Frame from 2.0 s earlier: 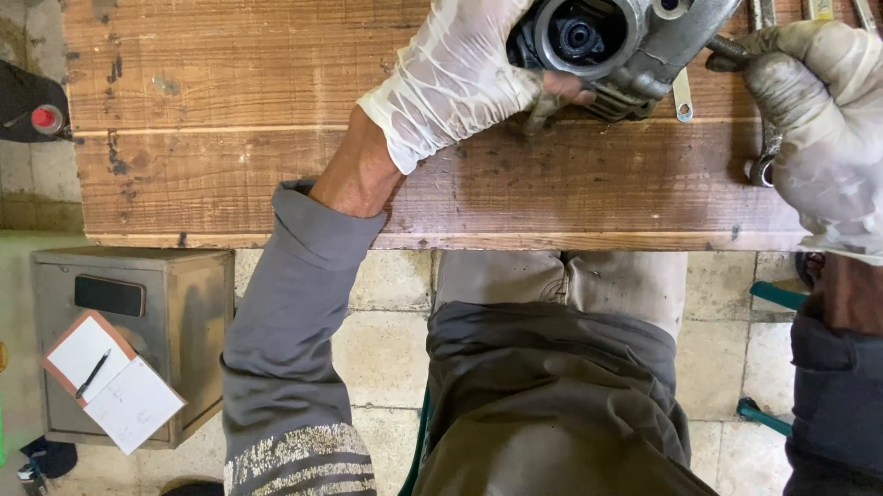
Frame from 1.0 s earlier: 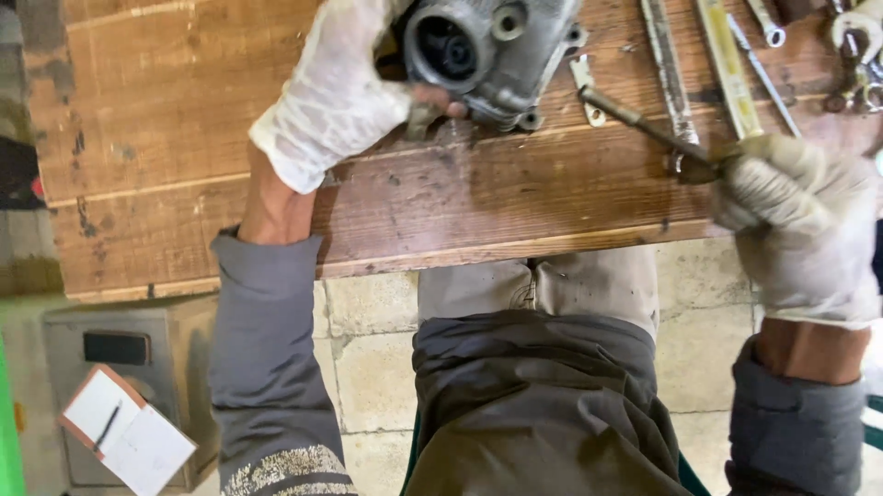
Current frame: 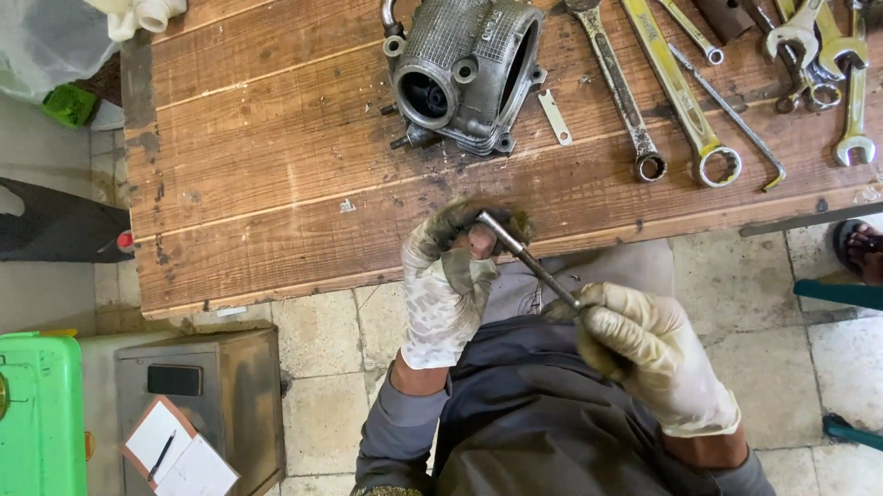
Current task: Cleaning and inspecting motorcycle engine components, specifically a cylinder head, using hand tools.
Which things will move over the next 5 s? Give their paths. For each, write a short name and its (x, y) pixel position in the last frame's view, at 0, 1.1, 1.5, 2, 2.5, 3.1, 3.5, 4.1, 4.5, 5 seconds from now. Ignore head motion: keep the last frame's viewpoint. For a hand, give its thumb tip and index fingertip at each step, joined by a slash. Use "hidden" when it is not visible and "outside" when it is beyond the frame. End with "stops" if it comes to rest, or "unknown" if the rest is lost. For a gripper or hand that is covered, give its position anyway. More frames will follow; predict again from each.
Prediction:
long dark threaded bolt: (555, 287) (544, 294) (547, 279) (546, 221) (559, 201) outside outside outside outside outside
short silver rocker shaft: (501, 233) (501, 237) (511, 224) (515, 161) (535, 141) outside outside outside outside outside
left hand: (472, 234)/(479, 205) (482, 247)/(495, 226) (506, 241)/(497, 208) (519, 174)/(502, 136) (535, 122)/(532, 77) outside outside outside outside outside
right hand: (594, 315)/(576, 312) (570, 325)/(544, 319) (567, 311)/(559, 304) (571, 253)/(556, 252) (581, 224)/(562, 215) outside outside outside outside outside

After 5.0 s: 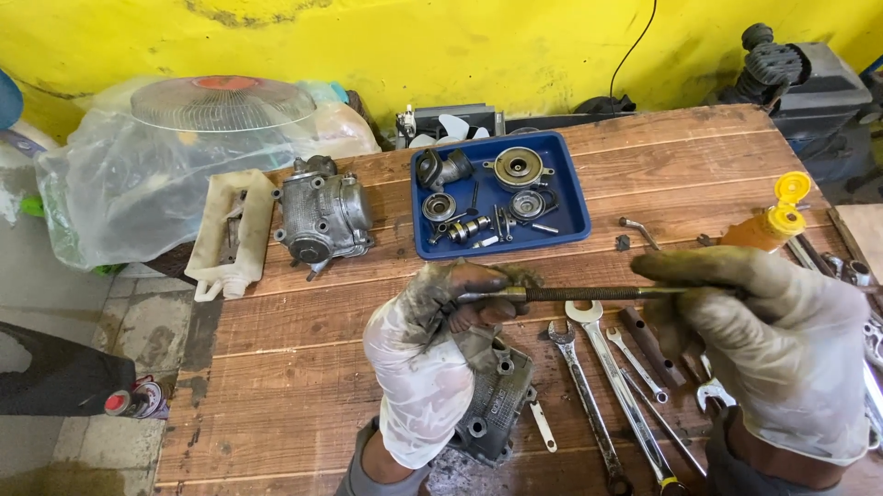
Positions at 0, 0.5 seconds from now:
right hand: (686, 297)/(669, 266) (675, 296)/(632, 270)

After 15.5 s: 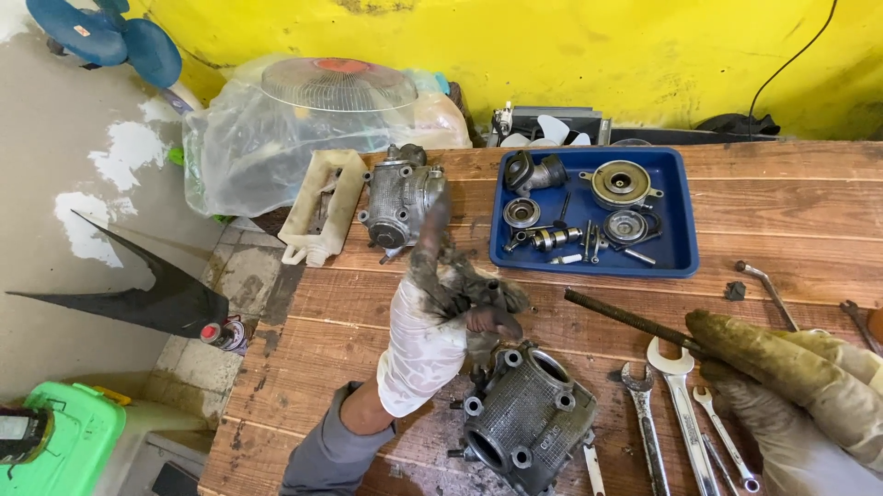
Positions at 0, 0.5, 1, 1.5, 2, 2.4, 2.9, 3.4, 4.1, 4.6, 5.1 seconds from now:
long dark threaded bolt: hidden hidden (640, 332) (601, 345) (600, 346) (600, 347) (598, 342) stops
short silver rocker shaft: hidden (494, 294) (499, 313) (508, 311) (507, 321) (508, 321) (503, 317) stops
left hand: (506, 326)/(431, 214) (503, 324)/(485, 280) (489, 318)/(494, 302) (498, 316)/(506, 301) (490, 334)/(499, 306) (476, 308)/(491, 302) (463, 297)/(473, 296) (465, 292)/(495, 305) (461, 291)/(488, 302) (487, 322)/(487, 310) (490, 324)/(493, 305)

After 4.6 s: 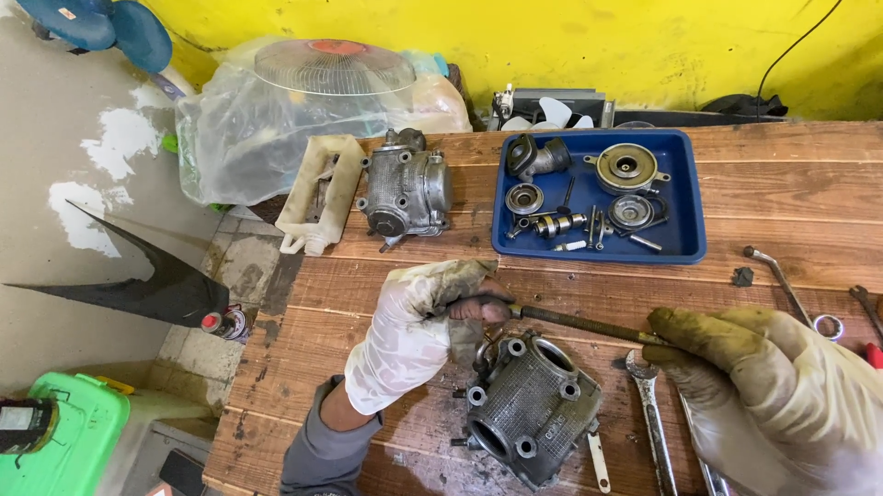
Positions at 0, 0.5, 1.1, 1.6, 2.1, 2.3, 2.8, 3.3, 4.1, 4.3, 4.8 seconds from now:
long dark threaded bolt: (607, 329) (607, 330) (609, 330) (601, 332) (597, 329) (598, 328) (593, 333) (593, 326) (600, 301) (557, 326) hidden
short silver rocker shaft: (506, 310) (505, 310) (499, 300) (502, 304) (502, 302) (501, 300) (502, 302) (499, 298) (500, 301) (496, 350) (551, 429)
left hand: (496, 313)/(495, 301) (499, 316)/(502, 296) (485, 310)/(481, 284) (488, 313)/(493, 290) (482, 321)/(481, 280) (479, 321)/(482, 282) (490, 315)/(497, 289) (475, 307)/(478, 276) (451, 311)/(491, 288) (494, 377)/(513, 336) (528, 438)/(562, 400)
right hand: (658, 338)/(672, 305) (653, 340)/(663, 307) (634, 355)/(648, 309) (640, 341)/(655, 327) (637, 341)/(647, 330) (630, 343)/(648, 319) (647, 346)/(647, 333) (636, 344)/(650, 323) (625, 318)/(628, 294) (569, 333)/(558, 315) (531, 369)/(518, 315)

